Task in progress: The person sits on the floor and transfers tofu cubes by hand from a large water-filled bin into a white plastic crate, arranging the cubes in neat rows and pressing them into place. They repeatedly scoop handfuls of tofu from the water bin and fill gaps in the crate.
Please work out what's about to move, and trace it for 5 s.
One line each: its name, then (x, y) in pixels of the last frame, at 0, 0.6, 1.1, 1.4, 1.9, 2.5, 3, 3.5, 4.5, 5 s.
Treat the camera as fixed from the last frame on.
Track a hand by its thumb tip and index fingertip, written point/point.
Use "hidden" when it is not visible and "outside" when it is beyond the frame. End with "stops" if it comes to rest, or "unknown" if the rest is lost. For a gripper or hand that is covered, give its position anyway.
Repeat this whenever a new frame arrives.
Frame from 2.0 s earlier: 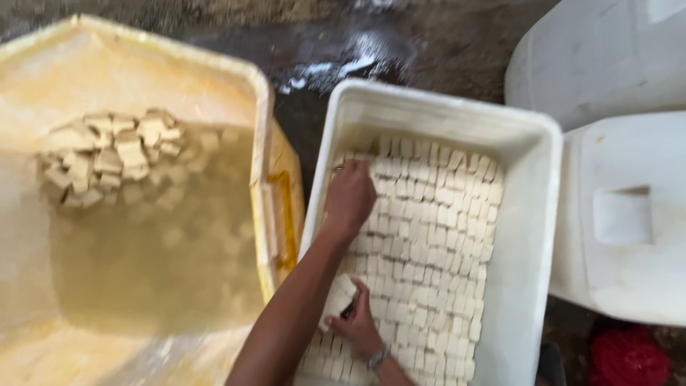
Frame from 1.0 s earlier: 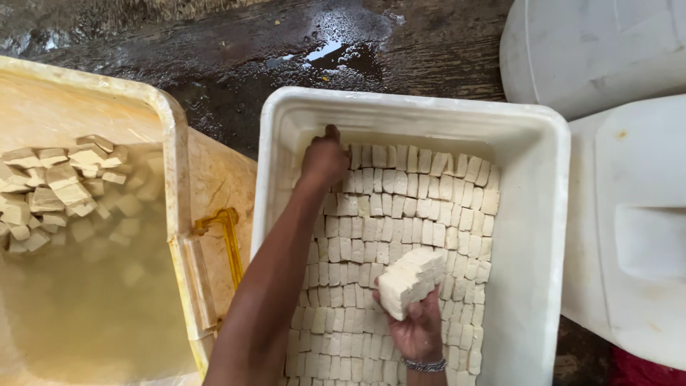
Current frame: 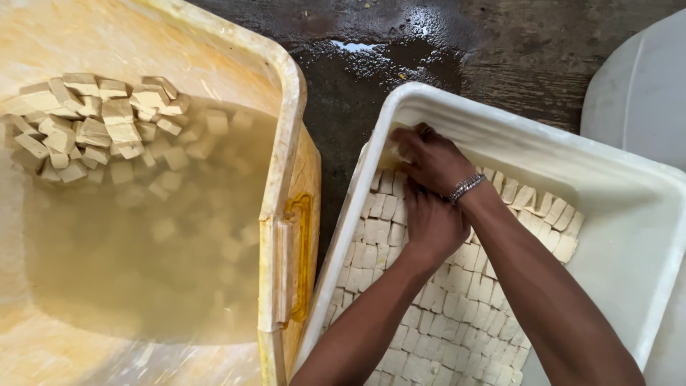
stack of tofu slices: (392, 153) (514, 217) (532, 249) (525, 252) (451, 146) (391, 159) (393, 161) (394, 164) (394, 164) hidden
left hand: (464, 211)/(452, 182) (400, 138)/(391, 135) (398, 152)/(394, 141) (400, 163)/(398, 149) (445, 186)/(427, 154) (480, 205)/(447, 171) (478, 215)/(451, 178) (440, 185)/(433, 157) (500, 179)/(486, 179) (527, 204)/(542, 181)
right hand: (402, 166)/(395, 135) (493, 230)/(545, 212) (513, 258)/(563, 250) (509, 262)/(560, 250) (436, 170)/(471, 139) (396, 174)/(389, 153) (393, 160)/(402, 137) (430, 152)/(425, 150) (510, 190)/(508, 187) (513, 186)/(518, 171)

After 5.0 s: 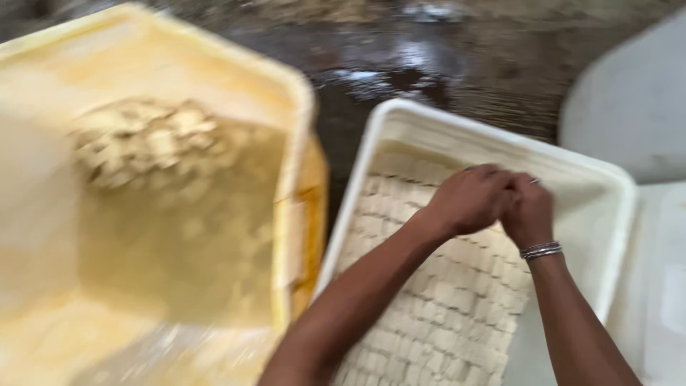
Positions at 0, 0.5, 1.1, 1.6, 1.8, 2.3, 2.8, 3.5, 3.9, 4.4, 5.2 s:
handful of tofu cubes: hidden hidden hidden hidden hidden hidden (249, 273) (256, 310) (252, 314) (204, 302) (430, 380)
left hand: (500, 198)/(512, 178) (149, 252)/(142, 265) (189, 256)/(192, 266) (197, 240)/(209, 250) (201, 235)/(213, 243) (221, 220)/(237, 228) (233, 233)/(250, 239) (234, 272)/(252, 275) (229, 274)/(251, 301) (192, 258)/(216, 283) (442, 283)/(432, 306)
right hand: (489, 183)/(493, 171) (268, 172)/(284, 163) (317, 161)/(335, 144) (310, 170)/(326, 168) (298, 177)/(312, 177) (279, 203)/(291, 201) (280, 233)/(293, 237) (277, 255)/(284, 262) (272, 269)/(274, 284) (224, 255)/(204, 273) (480, 316)/(432, 317)

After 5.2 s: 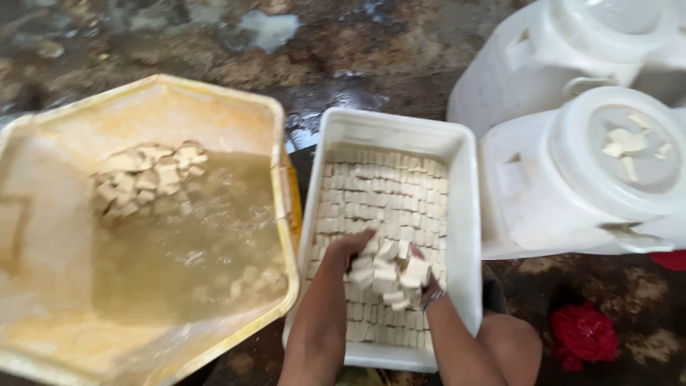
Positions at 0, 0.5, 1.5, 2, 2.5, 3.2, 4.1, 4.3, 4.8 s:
handful of tofu cubes: (388, 272) (376, 255) (376, 255) (376, 255) (376, 255) (376, 255) (376, 255) (376, 255) hidden
handful of tofu cubes: hidden hidden hidden hidden (290, 288) (281, 306) (209, 301) (214, 256) (385, 240)
left hand: (385, 221)/(386, 249) (352, 209)/(361, 214) (218, 281)/(200, 293) (242, 275)/(249, 290) (253, 274)/(265, 284) (258, 275)/(275, 287) (215, 272)/(209, 283) (220, 226)/(204, 231) (390, 215)/(373, 214)
right hand: (411, 232)/(383, 242) (416, 227)/(434, 231) (284, 208)/(292, 204) (303, 231)/(309, 237) (295, 265)/(301, 275) (283, 276)/(290, 289) (211, 264)/(190, 286) (221, 218)/(201, 231) (398, 208)/(382, 220)

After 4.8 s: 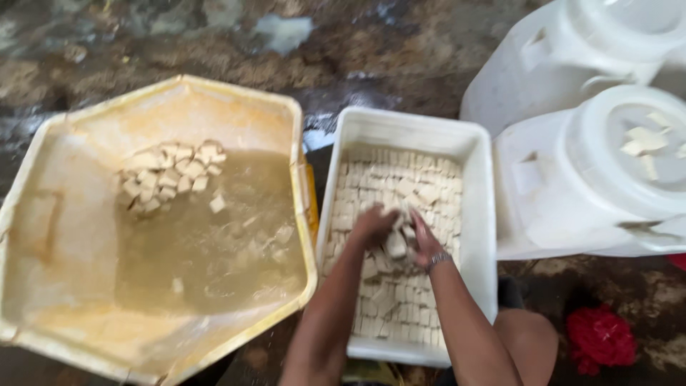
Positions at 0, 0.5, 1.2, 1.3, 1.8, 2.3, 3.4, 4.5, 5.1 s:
handful of tofu cubes: hidden hidden hidden hidden hidden hidden (207, 214) (206, 226) (226, 257)
left hand: (403, 212)/(386, 212) (266, 178)/(268, 178) (142, 258)/(136, 274) (140, 254)/(135, 271) (129, 248)/(140, 248) (124, 246)/(141, 241) (134, 222)/(147, 223) (178, 226)/(193, 230) (206, 234)/(218, 243)
right hand: (411, 206)/(395, 218) (381, 143)/(378, 139) (269, 172)/(280, 168) (263, 176)/(270, 175) (250, 172)/(252, 168) (240, 165)/(239, 166) (223, 162)/(227, 165) (216, 192)/(213, 201) (229, 224)/(224, 237)

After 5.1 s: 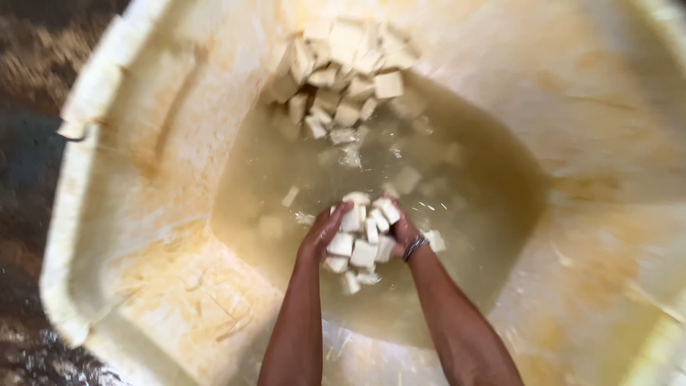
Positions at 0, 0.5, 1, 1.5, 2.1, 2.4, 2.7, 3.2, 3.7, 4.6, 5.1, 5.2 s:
handful of tofu cubes: (362, 236) (474, 309) outside outside hidden hidden hidden hidden hidden hidden hidden hidden
handful of tofu cubes: hidden hidden hidden hidden hidden hidden hidden hidden (371, 277) (349, 290) (325, 302) (320, 297)
left hand: (356, 193)/(354, 197) (480, 251)/(454, 253) outside outside/(684, 375) (291, 197)/(270, 189) (297, 204)/(266, 201) (291, 208)/(266, 210) (313, 237)/(305, 240) (343, 241)/(347, 248) (333, 257)/(334, 273) (328, 259)/(322, 278) (324, 254)/(314, 271)
right hand: (384, 189)/(369, 203) (548, 269)/(501, 283) outside outside (470, 201)/(490, 192) (456, 221)/(480, 217) (450, 229)/(463, 240) (448, 261)/(446, 263) (419, 261)/(408, 268) (381, 257)/(373, 268) (356, 258)/(339, 261) (355, 253)/(329, 261)

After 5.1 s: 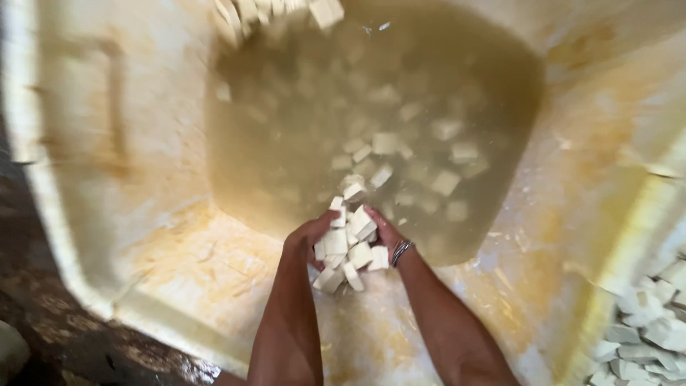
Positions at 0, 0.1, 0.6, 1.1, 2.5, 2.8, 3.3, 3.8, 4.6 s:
handful of tofu cubes: (347, 247) (338, 244) (502, 223) (611, 288) hidden hidden hidden hidden hidden
left hand: (340, 208)/(343, 226) (331, 205)/(332, 222) (571, 204)/(493, 156) (673, 271)/(613, 241) outside outside outside outside outside
right hand: (362, 201)/(351, 207) (356, 197)/(338, 210) (614, 177)/(554, 130) outside/(640, 238) outside outside outside outside outside

